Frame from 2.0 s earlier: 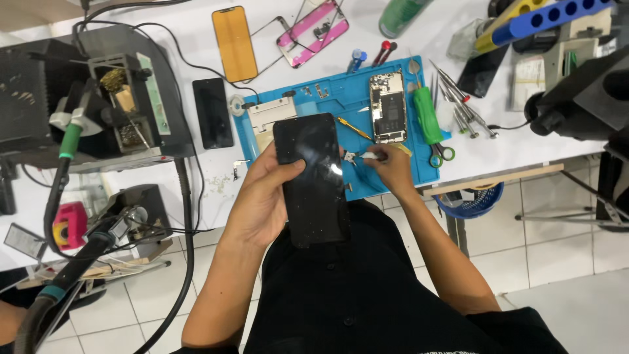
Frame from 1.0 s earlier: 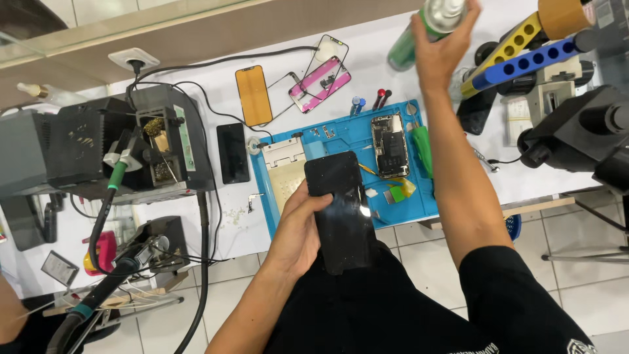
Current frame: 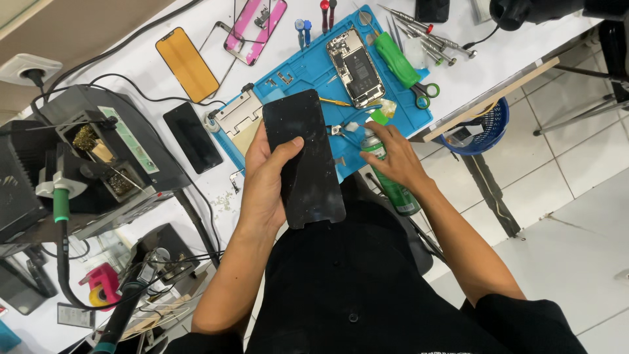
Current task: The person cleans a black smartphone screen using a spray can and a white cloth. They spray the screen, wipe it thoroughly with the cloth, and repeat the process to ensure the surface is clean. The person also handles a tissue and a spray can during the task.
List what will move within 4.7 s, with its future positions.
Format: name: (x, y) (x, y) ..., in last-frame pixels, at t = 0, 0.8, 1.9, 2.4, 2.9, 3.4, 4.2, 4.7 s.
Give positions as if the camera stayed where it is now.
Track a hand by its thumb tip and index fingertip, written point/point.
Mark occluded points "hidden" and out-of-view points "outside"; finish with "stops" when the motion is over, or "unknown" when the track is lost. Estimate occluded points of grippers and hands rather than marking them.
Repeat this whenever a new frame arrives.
black smartphone screen: (304, 160) (309, 162) (314, 163) (316, 161) (301, 144) (306, 146) (351, 155) (355, 155)
green spray can: (389, 176) (390, 174) (482, 12) outside outside outside stops
small white cloth wad: (352, 127) (352, 127) (352, 127) (352, 127) (352, 127) (350, 128) (382, 145) (357, 144)
left hand: (302, 145)/(294, 115) (307, 146)/(301, 120) (304, 150)/(295, 120) (303, 152)/(293, 125) (294, 135)/(295, 112) (307, 133)/(305, 115) (353, 145)/(345, 111) (347, 138)/(356, 133)
right hand: (361, 158)/(365, 130) (359, 159)/(361, 130) (432, 55)/outside outside unknown

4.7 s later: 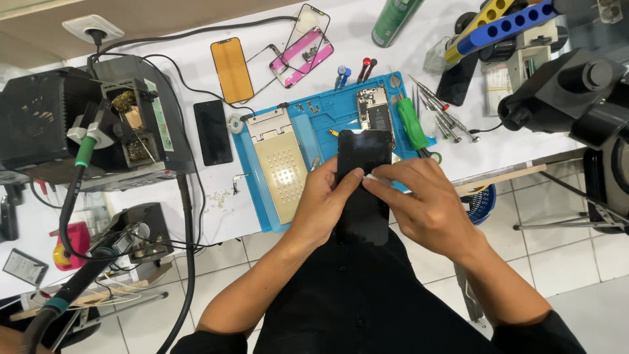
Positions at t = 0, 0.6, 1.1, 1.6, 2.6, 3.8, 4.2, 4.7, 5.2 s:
black smartphone screen: (364, 188) (366, 185) (364, 183) (364, 183) (355, 173) (362, 179) stops
small white cloth wad: (370, 178) (362, 192) (366, 192) (386, 177) (375, 197) (384, 199) (385, 195) (380, 206) (387, 198)
left hand: (361, 172)/(369, 169) (364, 170)/(373, 167) (361, 170)/(368, 170) (357, 170)/(366, 157) (364, 183)/(357, 144) (369, 184)/(363, 146) stops
right hand: (388, 185)/(369, 189) (389, 189)/(369, 197) (393, 191)/(375, 201) (404, 184)/(386, 194) (394, 200)/(379, 210) (403, 209)/(387, 214) (402, 208)/(388, 215) (398, 214)/(383, 219) (403, 209)/(389, 215)

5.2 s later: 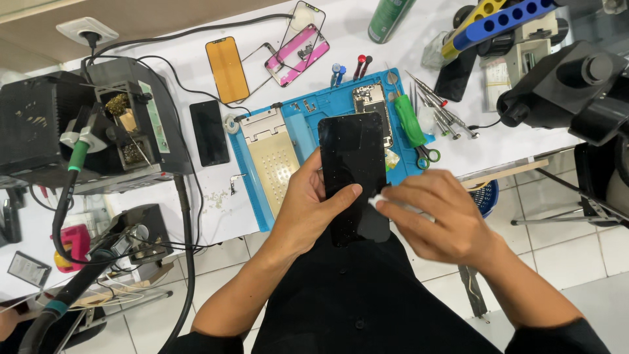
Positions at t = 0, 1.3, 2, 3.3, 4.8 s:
black smartphone screen: (354, 179) (356, 188) (354, 212) stops
small white cloth wad: (376, 201) (380, 188) (374, 189) (376, 171) (379, 150)
left hand: (360, 187)/(354, 149) (354, 182)/(358, 163) (356, 189)/(365, 177) (363, 184)/(370, 176) (363, 191)/(371, 187)
right hand: (394, 210)/(380, 217) (396, 192)/(383, 201) (392, 194)/(380, 205) (395, 173)/(380, 184) (397, 161)/(381, 169)

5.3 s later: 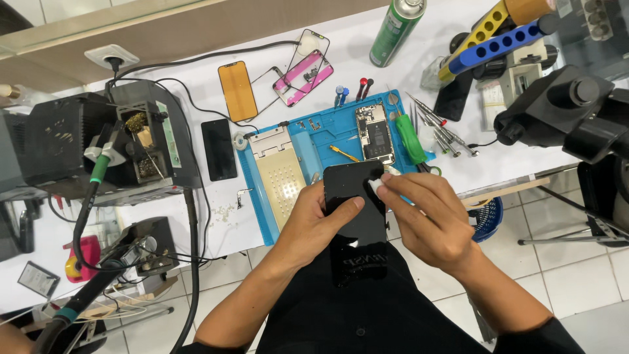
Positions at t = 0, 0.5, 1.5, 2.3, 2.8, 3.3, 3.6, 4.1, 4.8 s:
small white cloth wad: (375, 184) (382, 158) (372, 173) (370, 178) (348, 179) (367, 169) (359, 166) (439, 153) (370, 174)
left hand: (362, 203)/(370, 194) (364, 205)/(372, 195) (364, 200)/(372, 186) (367, 206)/(375, 193) (364, 206)/(376, 196) (361, 209)/(373, 200) (368, 205)/(380, 189) (362, 196)/(372, 167) (366, 205)/(373, 186)
right hand: (389, 187)/(377, 194) (399, 166)/(385, 172) (381, 178)/(375, 186) (375, 182)/(370, 190) (362, 183)/(355, 189) (373, 176)/(368, 182) (371, 173)/(368, 171) (445, 174)/(447, 154) (371, 183)/(376, 176)

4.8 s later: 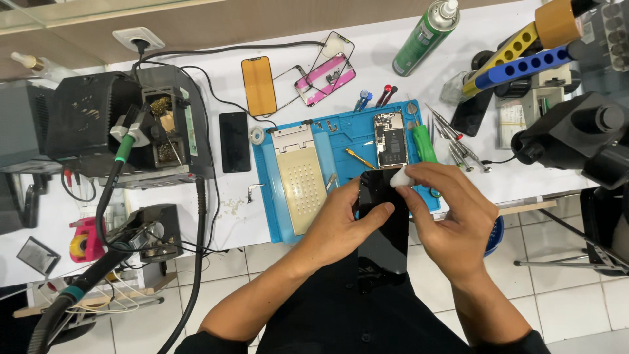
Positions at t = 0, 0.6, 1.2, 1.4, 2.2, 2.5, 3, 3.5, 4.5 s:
black smartphone screen: (383, 230) (376, 220) (372, 216) (369, 217) (359, 217) (355, 218) (357, 221) (362, 219) (367, 225)
small white cloth wad: (401, 178) (405, 170) (380, 173) (375, 178) (386, 174) (381, 174) (358, 185) (380, 177) (372, 180)
left hand: (393, 208)/(400, 191) (388, 202)/(390, 185) (378, 198)/(381, 190) (378, 199)/(381, 192) (370, 203)/(370, 194) (369, 201)/(369, 197) (367, 200)/(370, 201) (374, 203)/(376, 197) (382, 205)/(384, 197)
right hand: (401, 188)/(407, 180) (406, 175)/(409, 174) (384, 182)/(383, 176) (381, 184)/(382, 179) (382, 183)/(382, 181) (379, 183)/(377, 181) (368, 189)/(364, 189) (383, 185)/(379, 184) (373, 191)/(370, 190)

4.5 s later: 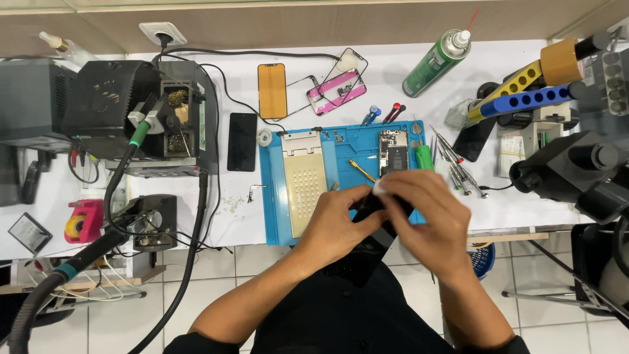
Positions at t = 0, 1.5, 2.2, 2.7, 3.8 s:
small white cloth wad: (379, 188) (365, 197) (427, 175) (389, 181) (385, 181)
left hand: (385, 214)/(387, 208) (385, 214)/(387, 202) (387, 216)/(388, 205) (395, 220)/(396, 193) (390, 219)/(392, 190)
right hand: (379, 198)/(377, 197) (375, 198)/(370, 197) (426, 179)/(431, 178) (392, 189)/(394, 187) (384, 195)/(386, 193)

